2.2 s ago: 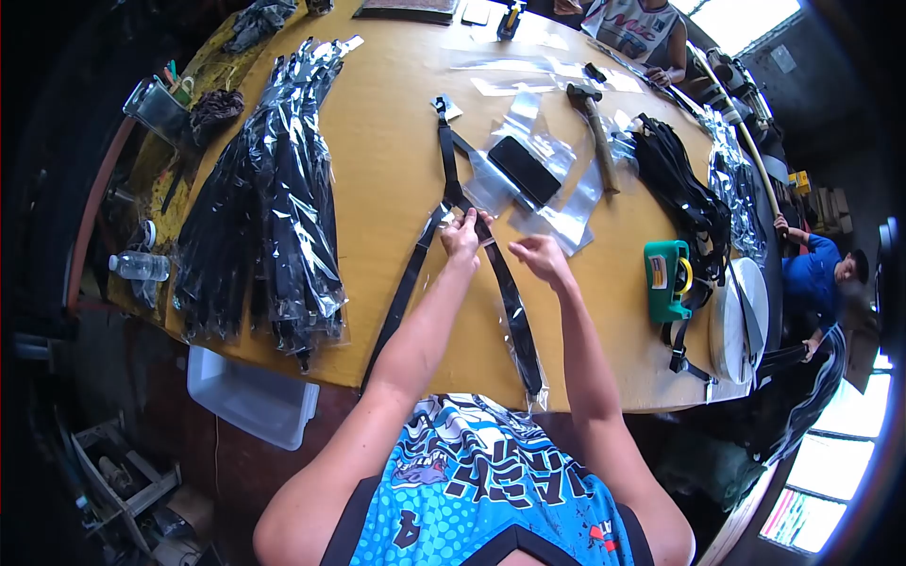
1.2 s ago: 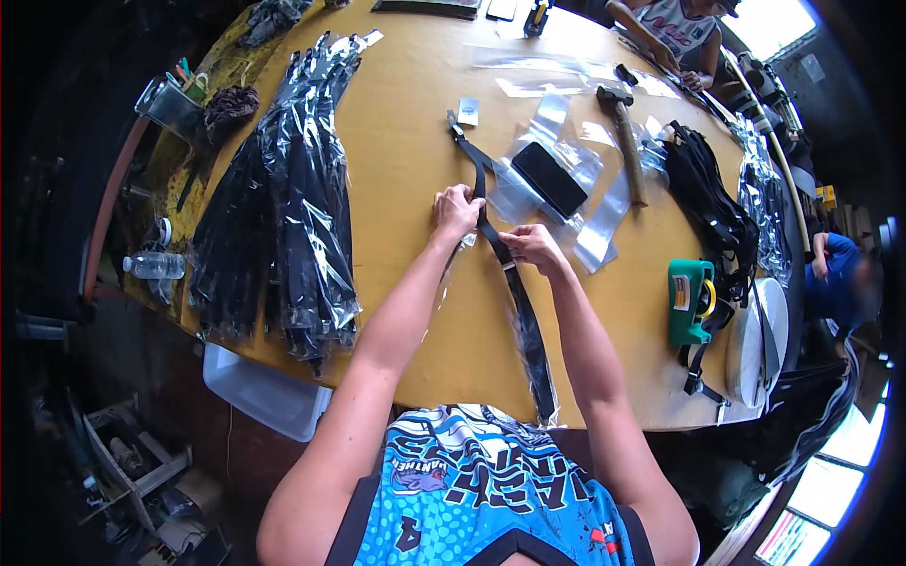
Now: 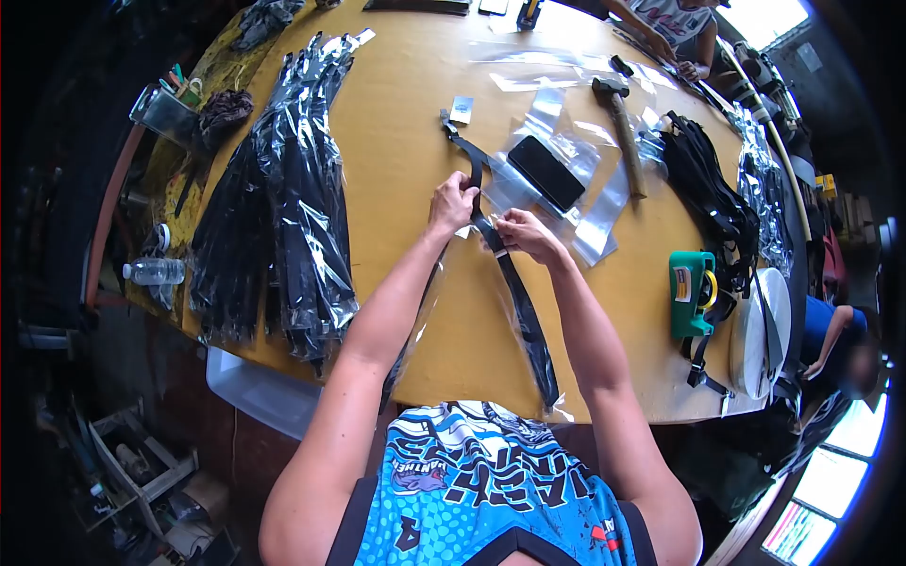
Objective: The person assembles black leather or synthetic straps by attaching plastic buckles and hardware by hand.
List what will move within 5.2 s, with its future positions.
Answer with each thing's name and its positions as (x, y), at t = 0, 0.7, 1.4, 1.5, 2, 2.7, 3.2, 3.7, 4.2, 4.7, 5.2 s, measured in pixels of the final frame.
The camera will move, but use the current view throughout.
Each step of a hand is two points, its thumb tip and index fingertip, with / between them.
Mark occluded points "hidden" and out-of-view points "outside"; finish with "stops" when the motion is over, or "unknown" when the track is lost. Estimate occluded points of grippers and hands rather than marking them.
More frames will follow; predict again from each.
black Y-shaped strap with clear plastic sleeves: (477, 211) (474, 203) (483, 243) stops
left hand: (475, 187)/(468, 183) (474, 188)/(470, 185) (467, 247)/(464, 235) (469, 251)/(465, 240) (479, 258)/(471, 251) (478, 258)/(474, 245) (477, 256)/(467, 242) (483, 261)/(477, 261) (481, 256)/(460, 240) stops
right hand: (495, 219)/(498, 226) (484, 208)/(487, 216) (498, 262)/(494, 267) (500, 265)/(494, 268) (494, 256)/(496, 266) (489, 251)/(490, 262) (487, 253)/(490, 262) (485, 251)/(486, 259) (486, 247)/(484, 256) (485, 247)/(488, 256) (504, 242)/(506, 241)

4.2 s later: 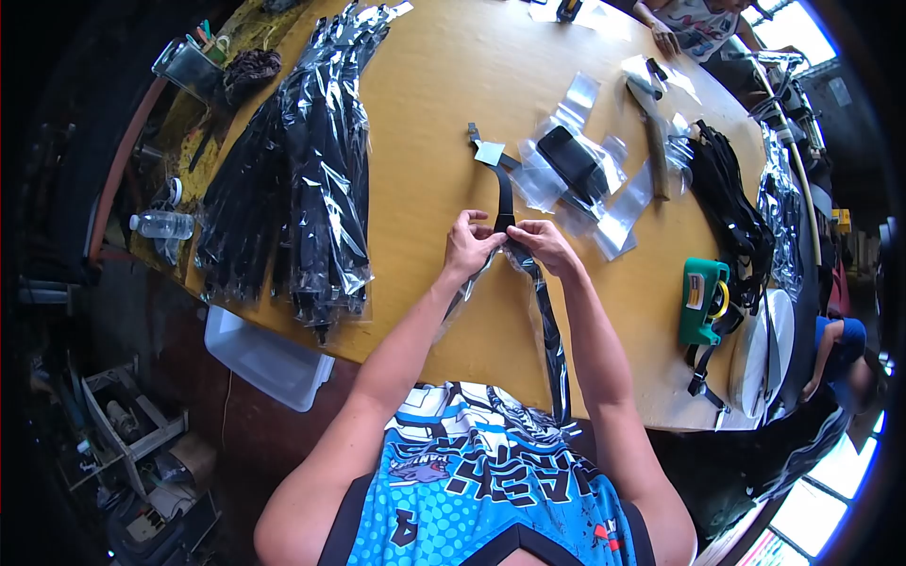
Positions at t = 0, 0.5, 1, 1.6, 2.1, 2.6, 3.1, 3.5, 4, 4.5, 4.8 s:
left hand: (503, 236)/(483, 218) (507, 239)/(487, 219) (505, 241)/(485, 223) (499, 238)/(482, 222) (496, 238)/(481, 223) (500, 237)/(483, 223) (503, 241)/(483, 224) (502, 240)/(484, 224) (503, 240)/(485, 226) (498, 237)/(493, 224) (499, 232)/(498, 229)
right hand: (509, 228)/(506, 237) (509, 228)/(510, 237) (529, 224)/(530, 224) (725, 329)/(721, 330) (721, 337)/(719, 339) (709, 345)/(706, 351) (606, 300)/(608, 272) (506, 231)/(505, 207) (505, 236)/(507, 215) stops

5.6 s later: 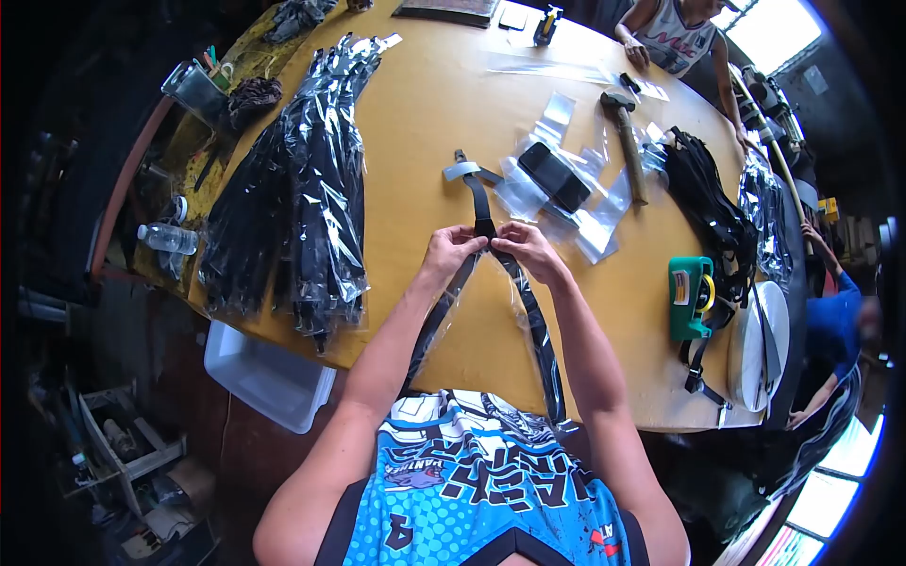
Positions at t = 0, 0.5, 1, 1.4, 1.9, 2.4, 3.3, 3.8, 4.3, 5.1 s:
black Y-shaped strap with clear plastic sleeves: (486, 232) (497, 220) (513, 233) (468, 121) (467, 132) (469, 167) (486, 187) (480, 206) (485, 221) (492, 227)
left hand: (484, 240)/(482, 236) (497, 230)/(488, 230) (506, 215)/(507, 206) (433, 111)/(439, 98) (421, 180)/(392, 176) (389, 309)/(390, 288) (478, 178)/(476, 180) (475, 199)/(473, 195) (480, 212)/(477, 207) (481, 236)/(484, 216)
right hand: (495, 239)/(496, 236) (503, 224)/(501, 231) (515, 249)/(515, 231) (528, 341)/(526, 318) (550, 284)/(557, 264) (562, 317)/(565, 297) (507, 199)/(517, 195) (495, 216)/(493, 217) (495, 223)/(495, 226) (495, 234)/(491, 234)

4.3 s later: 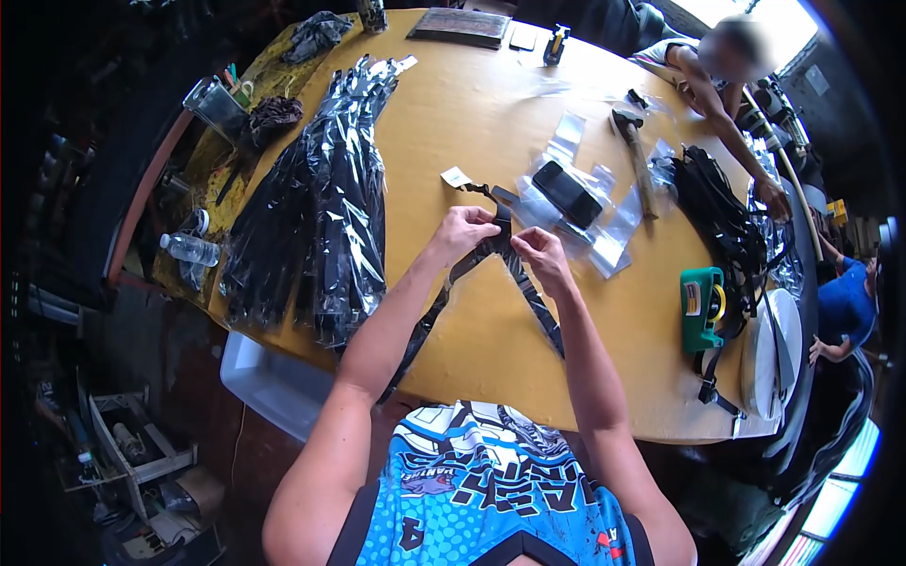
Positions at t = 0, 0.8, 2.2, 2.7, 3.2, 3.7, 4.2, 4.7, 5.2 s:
left hand: (497, 229)/(495, 224) (499, 251)/(501, 232) (501, 261)/(493, 253) (499, 266)/(495, 258) (491, 261)/(489, 260) (494, 261)/(490, 258) (497, 264)/(482, 245) (500, 266)/(494, 257) (501, 260)/(492, 250)
right hand: (512, 239)/(512, 242) (512, 250)/(509, 250) (506, 258)/(510, 264) (502, 257)/(504, 261) (500, 259)/(502, 260) (501, 252)/(501, 257) (501, 256)/(500, 259) (504, 251)/(504, 258) (647, 275)/(646, 273)

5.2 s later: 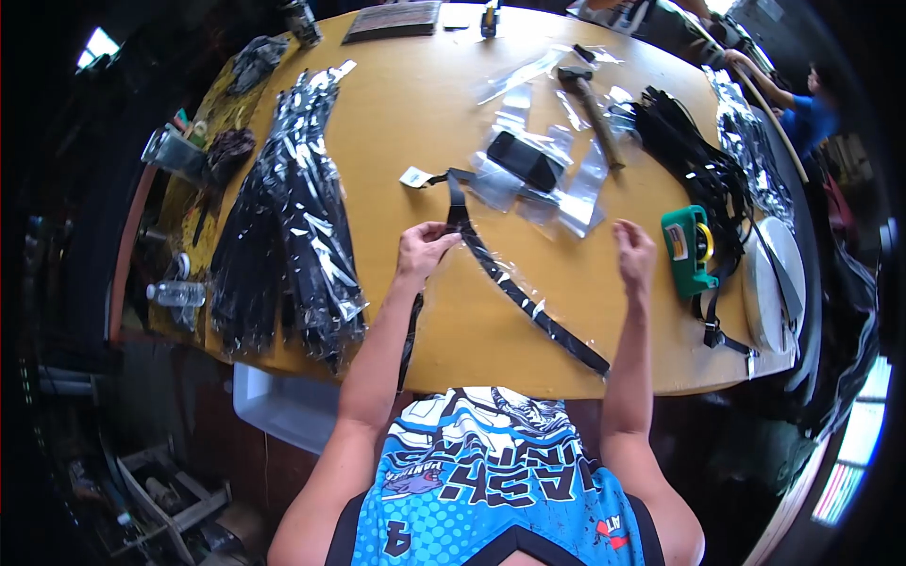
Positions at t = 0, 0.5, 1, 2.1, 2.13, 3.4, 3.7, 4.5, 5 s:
right hand: (618, 226)/(617, 223) (722, 271)/(720, 272) (717, 280)/(714, 287) (492, 245)/(487, 213) (486, 242)/(482, 211) (464, 230)/(469, 231) (466, 235)/(465, 236) (463, 238)/(461, 238) (463, 246)/(462, 241)

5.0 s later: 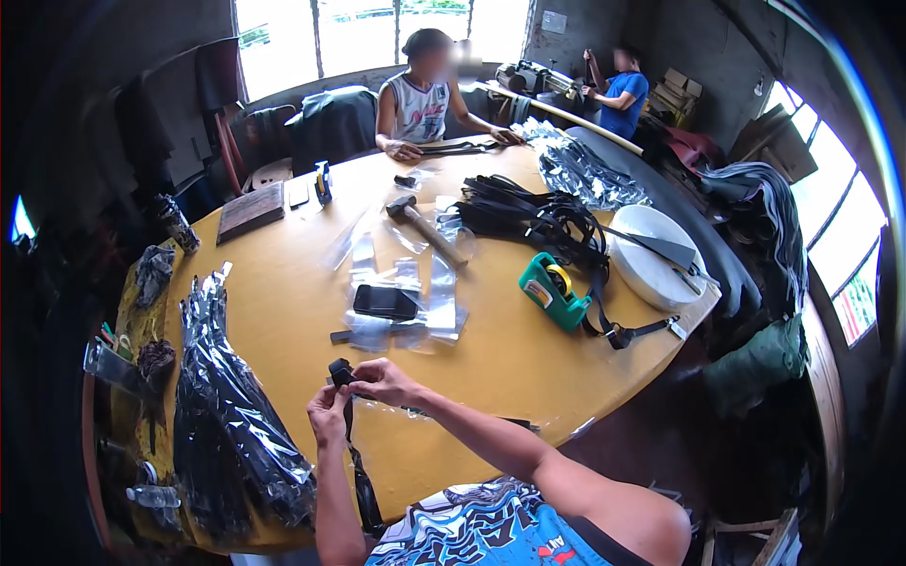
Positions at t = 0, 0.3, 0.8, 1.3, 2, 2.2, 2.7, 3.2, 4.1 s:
black Y-shaped strap with clear plastic sleeves: (343, 378) (345, 380) (344, 382) (352, 384) (359, 394) stops
left hand: (342, 387)/(345, 386) (346, 387)/(346, 384) (347, 391)/(347, 387) (358, 395)/(357, 392) (368, 404)/(366, 400) (367, 406)/(365, 400) (368, 405)/(367, 401) (367, 408)/(365, 404) (364, 404)/(361, 393)
right hand: (352, 388)/(351, 386) (354, 387)/(354, 386) (353, 390)/(354, 387) (362, 392)/(360, 389) (367, 407)/(363, 390) (366, 407)/(362, 391) (369, 407)/(364, 392) (367, 409)/(363, 396) (370, 422)/(366, 379)

